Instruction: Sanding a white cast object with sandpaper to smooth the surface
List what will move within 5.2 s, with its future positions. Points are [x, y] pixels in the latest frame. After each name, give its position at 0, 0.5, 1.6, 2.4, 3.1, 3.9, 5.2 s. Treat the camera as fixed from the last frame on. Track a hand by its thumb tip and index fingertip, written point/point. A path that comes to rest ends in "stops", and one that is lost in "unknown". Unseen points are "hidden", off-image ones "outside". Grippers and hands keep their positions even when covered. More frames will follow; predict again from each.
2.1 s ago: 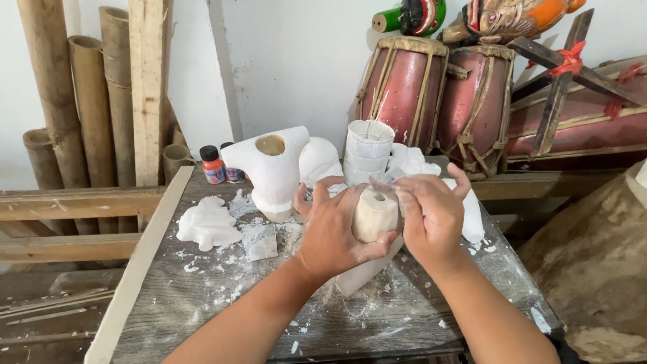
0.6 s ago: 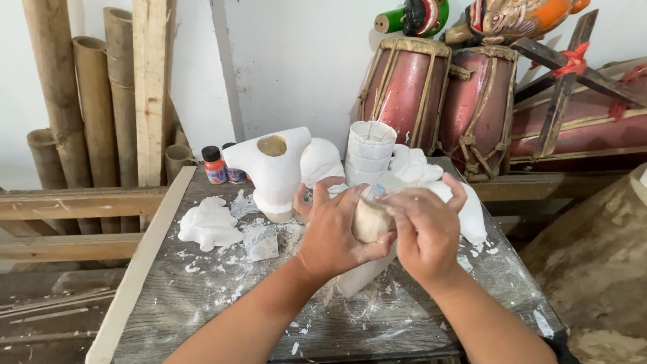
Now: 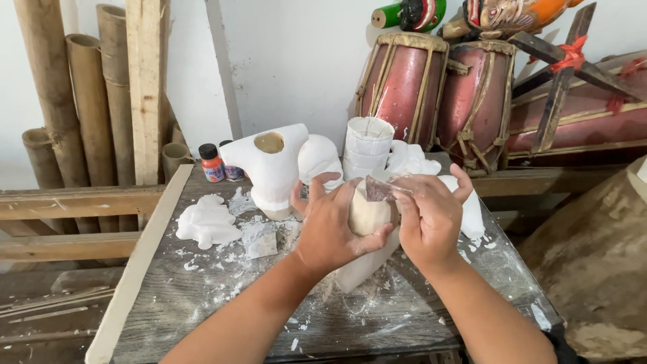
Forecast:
off-white carved puppet torso piece: [368, 237] [375, 236] [378, 225] [369, 212] [368, 221] stops
reddish-brown sandpaper piece: [380, 190] [418, 158] [401, 175] [391, 173] [389, 171] [377, 174] [389, 178]
left hand: [391, 239]/[366, 186] [392, 246]/[374, 179] [389, 239]/[386, 186] [382, 227]/[376, 173] [388, 230]/[381, 190] [384, 226]/[366, 197] [386, 225]/[374, 189]
right hand: [398, 190]/[392, 194] [433, 157]/[427, 162] [407, 183]/[388, 161] [391, 177]/[387, 169] [393, 174]/[382, 171] [391, 179]/[374, 173] [398, 183]/[382, 167]

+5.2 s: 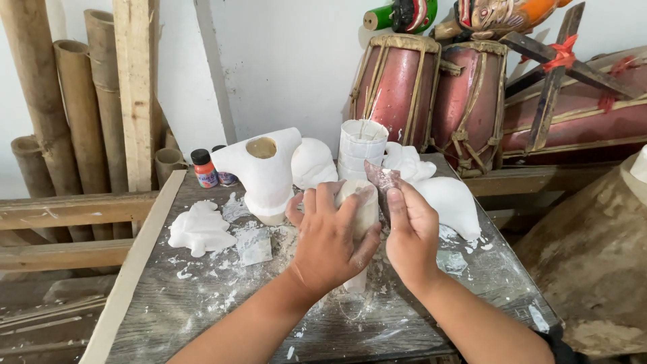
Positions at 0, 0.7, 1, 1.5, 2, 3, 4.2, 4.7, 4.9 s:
reddish-brown sandpaper piece: [382, 182] [371, 177] [368, 176] [375, 173] [377, 176] [391, 173] [371, 175] [374, 172] [369, 175]
right hand: [391, 187]/[375, 171] [380, 186]/[362, 179] [380, 186]/[361, 177] [388, 182]/[367, 170] [388, 183]/[368, 177] [411, 173]/[389, 171] [382, 178]/[364, 171] [391, 179]/[371, 169] [381, 184]/[366, 177]

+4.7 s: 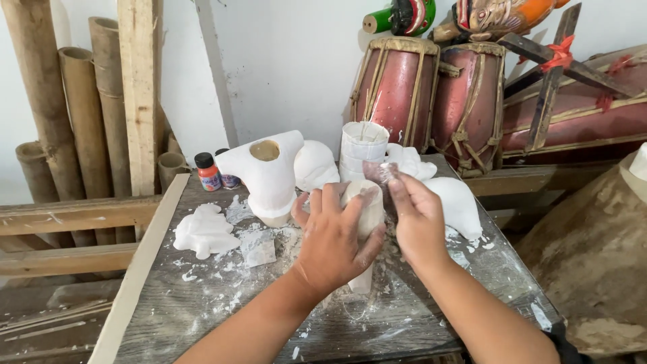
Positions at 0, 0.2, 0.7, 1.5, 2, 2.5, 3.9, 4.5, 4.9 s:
right hand: [395, 180]/[375, 170] [386, 185]/[371, 178] [383, 185]/[368, 179] [386, 184]/[371, 178] [392, 186]/[379, 172] [393, 188]/[381, 173] [399, 187]/[378, 175] [401, 184]/[383, 170] [382, 189]/[367, 181]

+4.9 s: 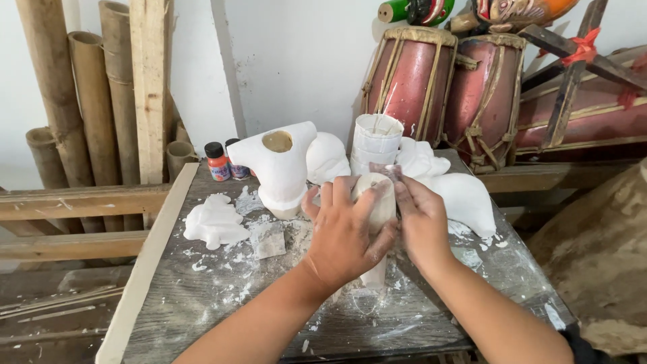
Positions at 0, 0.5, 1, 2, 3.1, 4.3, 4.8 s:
reddish-brown sandpaper piece: [385, 172] [399, 174] [386, 171] [398, 176] [422, 168] [413, 167] [414, 167]
left hand: [394, 227]/[384, 189] [395, 227]/[385, 190] [397, 228]/[387, 188] [398, 228]/[386, 189] [392, 223]/[365, 176] [401, 231]/[383, 178] [405, 231]/[384, 179]
right hand: [394, 184]/[379, 176] [411, 173]/[393, 161] [396, 182]/[382, 173] [410, 185]/[394, 168] [434, 174]/[418, 177] [424, 166]/[412, 186] [422, 163]/[408, 183]

